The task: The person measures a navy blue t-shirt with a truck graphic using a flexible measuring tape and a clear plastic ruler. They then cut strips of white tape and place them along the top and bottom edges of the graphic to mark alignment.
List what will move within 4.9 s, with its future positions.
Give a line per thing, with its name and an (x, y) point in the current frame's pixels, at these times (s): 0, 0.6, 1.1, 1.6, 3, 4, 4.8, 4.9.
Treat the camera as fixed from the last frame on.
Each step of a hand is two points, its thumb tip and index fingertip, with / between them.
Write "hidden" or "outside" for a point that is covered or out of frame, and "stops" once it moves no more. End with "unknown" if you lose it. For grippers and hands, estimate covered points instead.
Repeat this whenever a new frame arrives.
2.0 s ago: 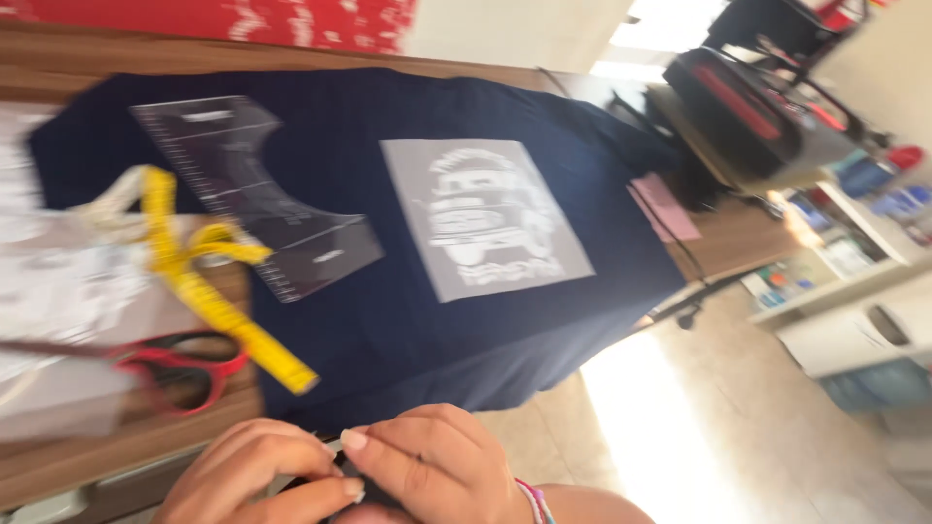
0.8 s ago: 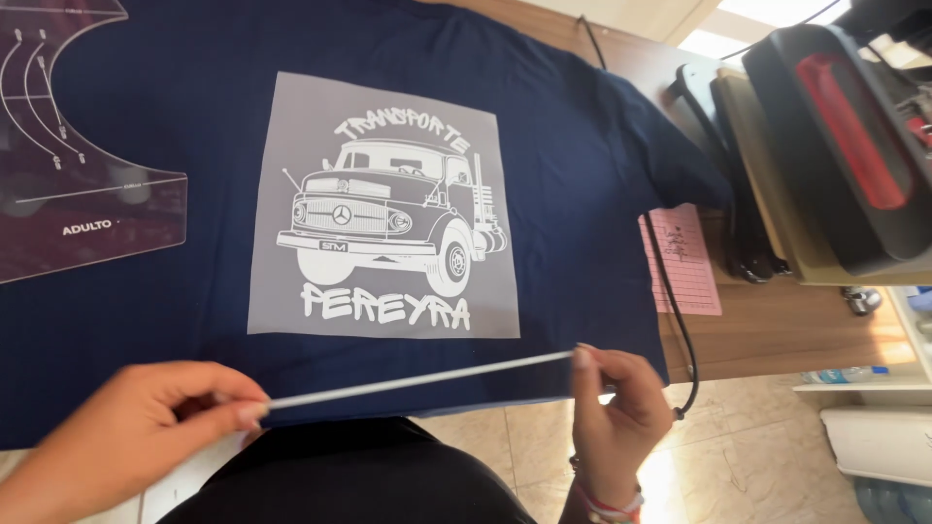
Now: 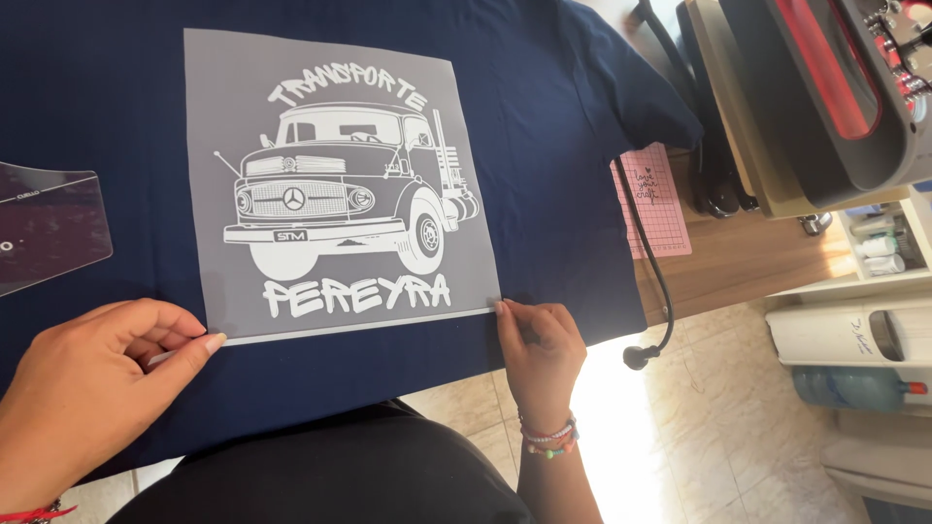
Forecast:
white tape strip: (357, 326) (353, 324) (354, 324) (353, 327) (354, 328) (335, 332) stops
left hand: (211, 345)/(199, 354) (210, 341)/(203, 359) (208, 347)/(206, 354) (207, 347)/(203, 356) (211, 347)/(205, 349) (356, 406)/(379, 346) (359, 416)/(371, 348) (363, 416)/(375, 346)
right hand: (501, 305)/(507, 308) (499, 303)/(505, 302) (502, 303)/(507, 303) (504, 303)/(508, 308) (499, 303)/(516, 290) (405, 367)/(382, 335) (527, 332)/(510, 311) (527, 333)/(512, 309)

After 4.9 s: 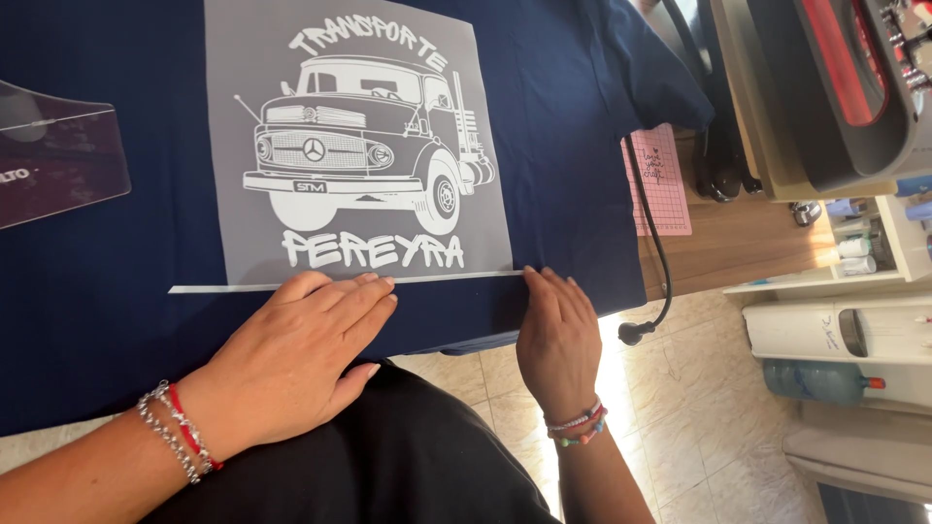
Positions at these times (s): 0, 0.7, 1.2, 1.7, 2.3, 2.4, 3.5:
left hand: (379, 367)/(393, 299) (313, 378)/(304, 300) (258, 372)/(201, 307) outside outside outside outside
right hand: (538, 297)/(524, 273) (472, 319)/(480, 283) (482, 308)/(499, 275) (355, 310)/(362, 288) outside outside outside

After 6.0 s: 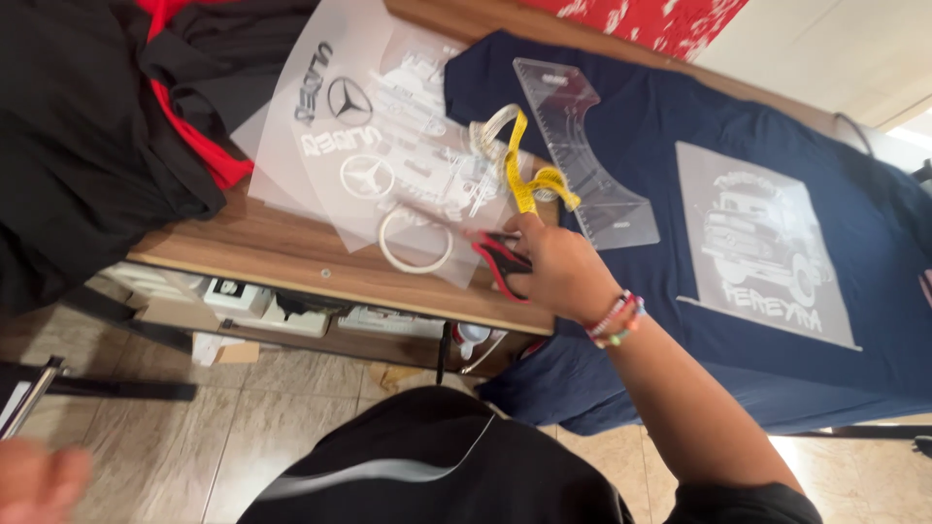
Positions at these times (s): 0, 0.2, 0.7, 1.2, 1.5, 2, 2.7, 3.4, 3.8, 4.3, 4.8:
white tape strip: hidden hidden (606, 253) (837, 175) (808, 152) (791, 123) (765, 129) (759, 136) (747, 152) (748, 150) (748, 142)
red-handled scissors: (488, 247) (503, 225) (614, 239) hidden hidden hidden hidden hidden hidden hidden hidden
left hand: (2, 513)/(2, 523) (160, 456)/(166, 449) (557, 138)/(557, 90) (775, 84)/(767, 83) (741, 84)/(737, 85) (713, 63)/(704, 68) (676, 85)/(666, 90) (690, 97)/(681, 97) (692, 117)/(688, 112) (684, 119)/(680, 115) (681, 109)/(674, 109)
right hand: (503, 291)/(505, 239) (508, 281)/(498, 269) (645, 454)/(615, 436) (908, 273)/(898, 279) (891, 214)/(880, 211) (885, 171)/(872, 165) (865, 170)/(864, 163) (843, 168)/(845, 168) (822, 176)/(831, 170) (823, 175)/(833, 168) (833, 171)/(836, 164)

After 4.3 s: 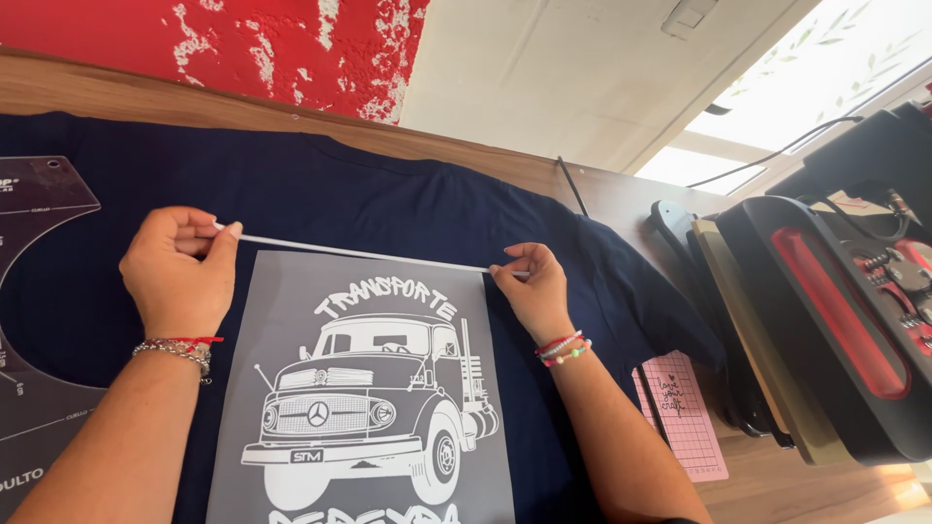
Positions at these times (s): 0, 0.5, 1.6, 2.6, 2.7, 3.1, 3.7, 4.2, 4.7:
white tape strip: (364, 255) (351, 248) (369, 256) (366, 255) (368, 255) (367, 257) (367, 260) (340, 261) (362, 260)
left hand: (232, 226)/(213, 224) (210, 215)/(187, 218) (242, 231)/(224, 230) (238, 238)/(228, 232) (238, 241)/(228, 234) (239, 243)/(229, 236) (236, 247)/(190, 213) (380, 309)/(380, 268) (378, 310)/(380, 272)
right hand: (494, 268)/(506, 256) (497, 266)/(505, 253) (494, 269)/(508, 254) (493, 271)/(507, 252) (493, 272)/(507, 252) (493, 272)/(507, 251) (495, 273)/(510, 248) (480, 279)/(463, 265) (426, 297)/(410, 262)

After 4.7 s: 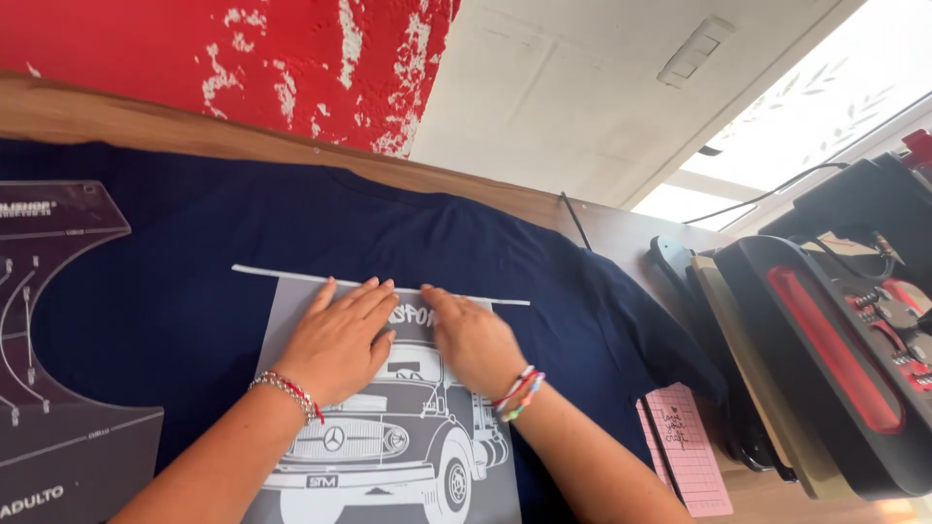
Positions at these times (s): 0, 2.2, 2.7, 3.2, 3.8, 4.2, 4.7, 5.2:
white tape strip: (382, 287) (231, 406) stops
left hand: (392, 335)/(395, 298) outside outside outside outside outside unknown

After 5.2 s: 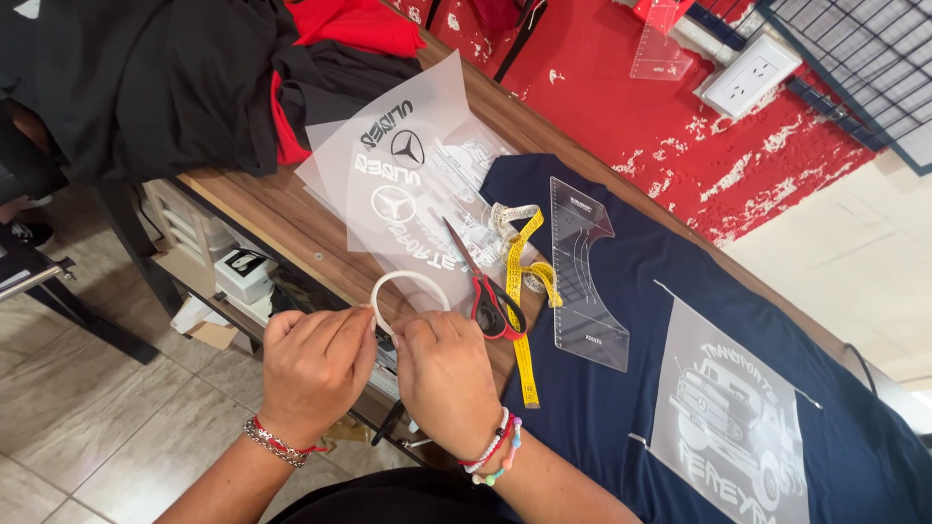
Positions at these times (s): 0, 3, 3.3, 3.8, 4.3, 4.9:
white tape strip: hidden (139, 432) (139, 421) (132, 450) outside (391, 405)
roll of white tape: (409, 304) (419, 281) stops
red-handled scissors: (488, 291) (476, 296) (482, 289) (406, 428) (379, 439) (511, 323)
left hand: (369, 316)/(370, 314) outside/(22, 487) outside outside outside (371, 410)/(390, 409)
right hand: (400, 340)/(399, 333) (483, 314)/(494, 299) (487, 319)/(503, 303) (419, 451)/(389, 443) (384, 488)/(377, 443) (501, 393)/(492, 380)

